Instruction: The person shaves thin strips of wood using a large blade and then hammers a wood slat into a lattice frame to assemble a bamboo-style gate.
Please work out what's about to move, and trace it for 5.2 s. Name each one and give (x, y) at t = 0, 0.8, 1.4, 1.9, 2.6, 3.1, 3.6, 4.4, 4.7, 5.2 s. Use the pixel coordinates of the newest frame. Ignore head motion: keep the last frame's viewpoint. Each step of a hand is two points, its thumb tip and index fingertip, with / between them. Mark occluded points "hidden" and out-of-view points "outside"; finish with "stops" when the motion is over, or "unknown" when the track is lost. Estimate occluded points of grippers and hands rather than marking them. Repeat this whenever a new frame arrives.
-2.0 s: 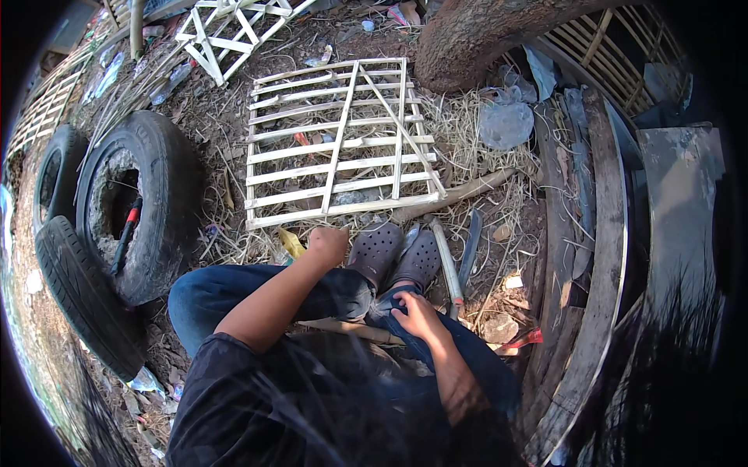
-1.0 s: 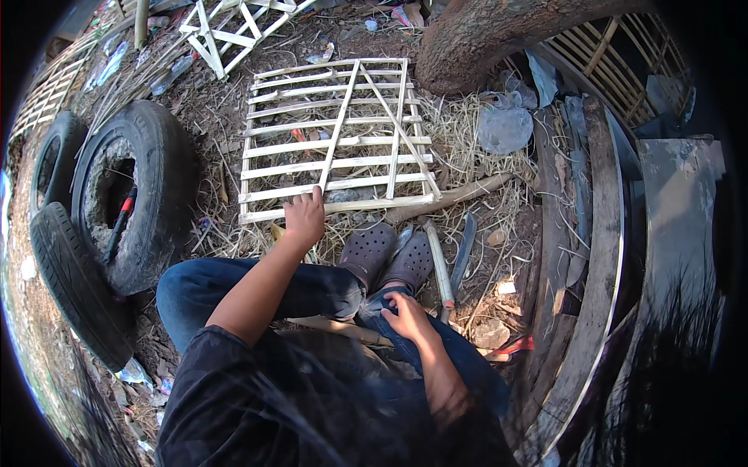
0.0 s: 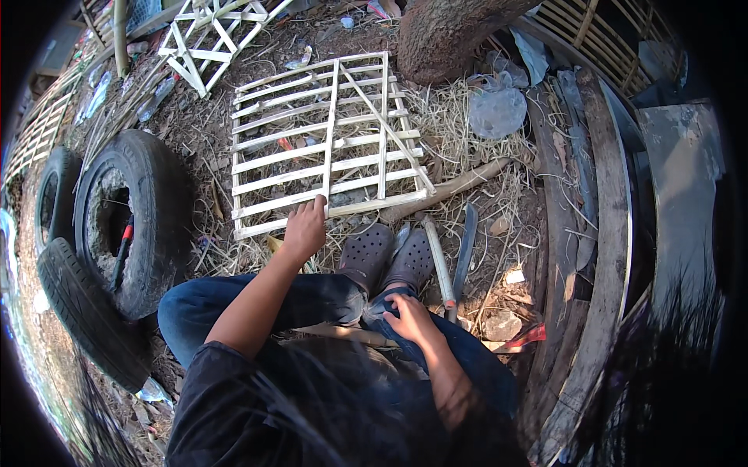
left hand: (319, 226)/(322, 205) (309, 221)/(312, 199) (318, 224)/(325, 202) (314, 221)/(320, 200) (309, 221)/(312, 195) (309, 230)/(309, 195) (306, 225)/(297, 190) (304, 226)/(299, 193) (302, 220)/(298, 192) (300, 215)/(296, 190)

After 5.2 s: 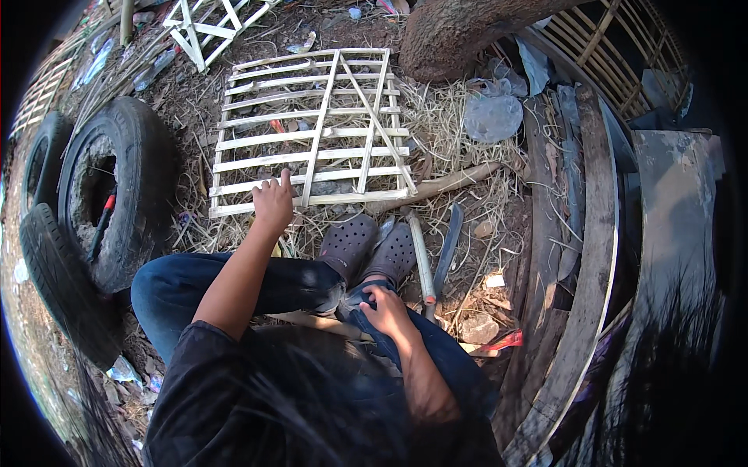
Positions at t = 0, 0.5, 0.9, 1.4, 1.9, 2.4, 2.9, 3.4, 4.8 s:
left hand: (284, 198)/(283, 172) (288, 198)/(294, 168) (286, 194)/(286, 168) (286, 199)/(289, 171) (295, 199)/(299, 172) (295, 200)/(301, 174) (295, 199)/(298, 173) (297, 201)/(301, 174) (292, 201)/(293, 178)

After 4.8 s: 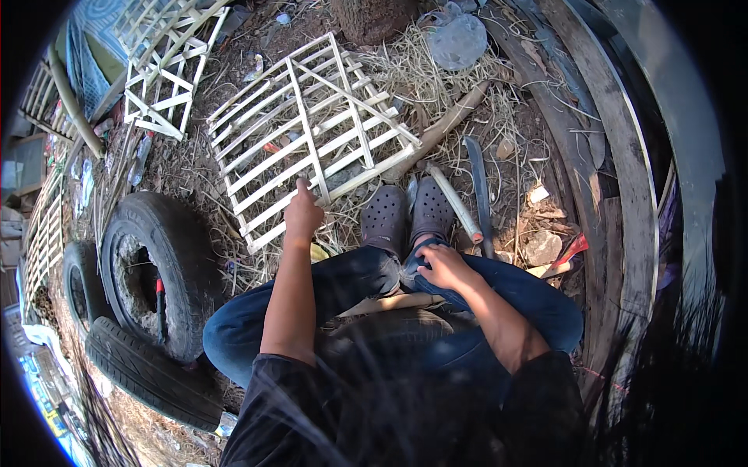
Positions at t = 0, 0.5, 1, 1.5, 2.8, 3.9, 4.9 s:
bamboo lattice gate panel: (302, 137) (302, 137) (302, 137) (298, 128) (160, 118) (214, 112) (303, 143)
left hand: (315, 205)/(307, 184) (306, 193)/(301, 182) (294, 176)/(287, 177) (287, 167)/(279, 172) (141, 115)/(162, 122) (228, 162)/(236, 163) (438, 210)/(439, 211)
right hand: (420, 270)/(419, 255) (417, 272)/(417, 257) (420, 272)/(419, 257) (423, 271)/(421, 258) (414, 272)/(413, 255) (333, 208)/(342, 199) (403, 173)/(412, 171)

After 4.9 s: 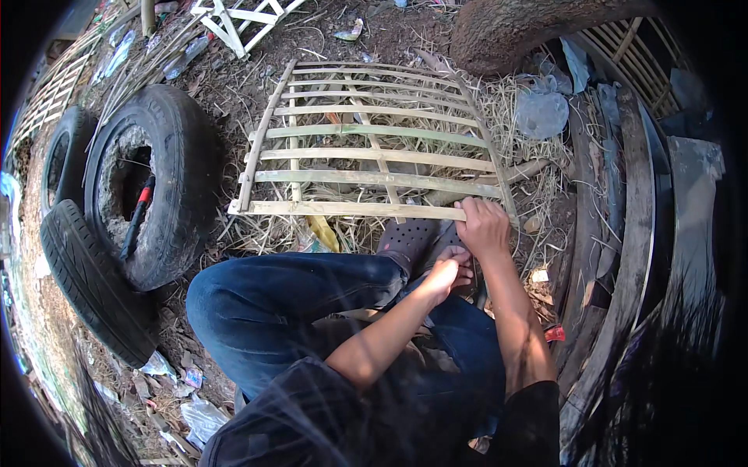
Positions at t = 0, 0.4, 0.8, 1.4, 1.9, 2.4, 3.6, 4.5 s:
bamboo lattice gate panel: (374, 128) (380, 121) (373, 123) (354, 106) (361, 114) (353, 107) (369, 112) (360, 111)
left hand: (464, 252)/(464, 253) (334, 212)/(342, 209) (344, 188)/(362, 187) (320, 159)/(332, 165) (338, 196)/(342, 199) (330, 198)/(364, 186) (340, 197)/(363, 195) (337, 200)/(372, 190)
right hand: (458, 207)/(468, 210) (448, 193)/(454, 194) (440, 209)/(450, 200) (418, 199)/(429, 195) (413, 208)/(422, 203) (412, 192)/(423, 197) (430, 193)/(438, 193) (436, 189)/(444, 190)

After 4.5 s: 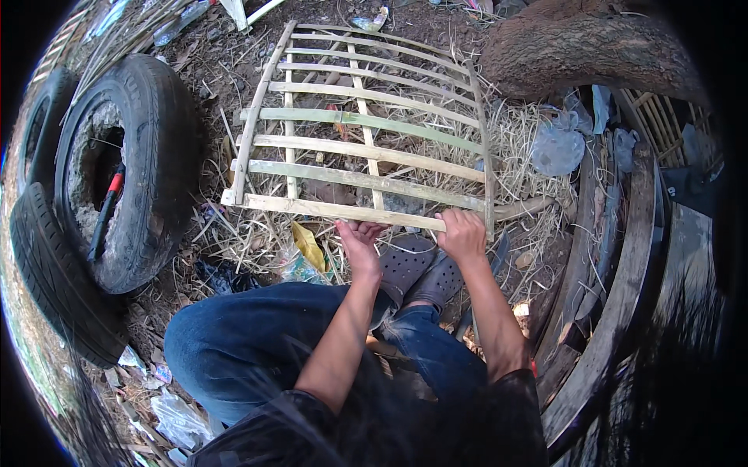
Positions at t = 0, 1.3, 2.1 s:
left hand: (330, 221)/(369, 210) (323, 203)/(329, 205) (323, 192)/(344, 192)
right hand: (438, 219)/(447, 223) (423, 222)/(440, 213) (423, 216)/(447, 209)

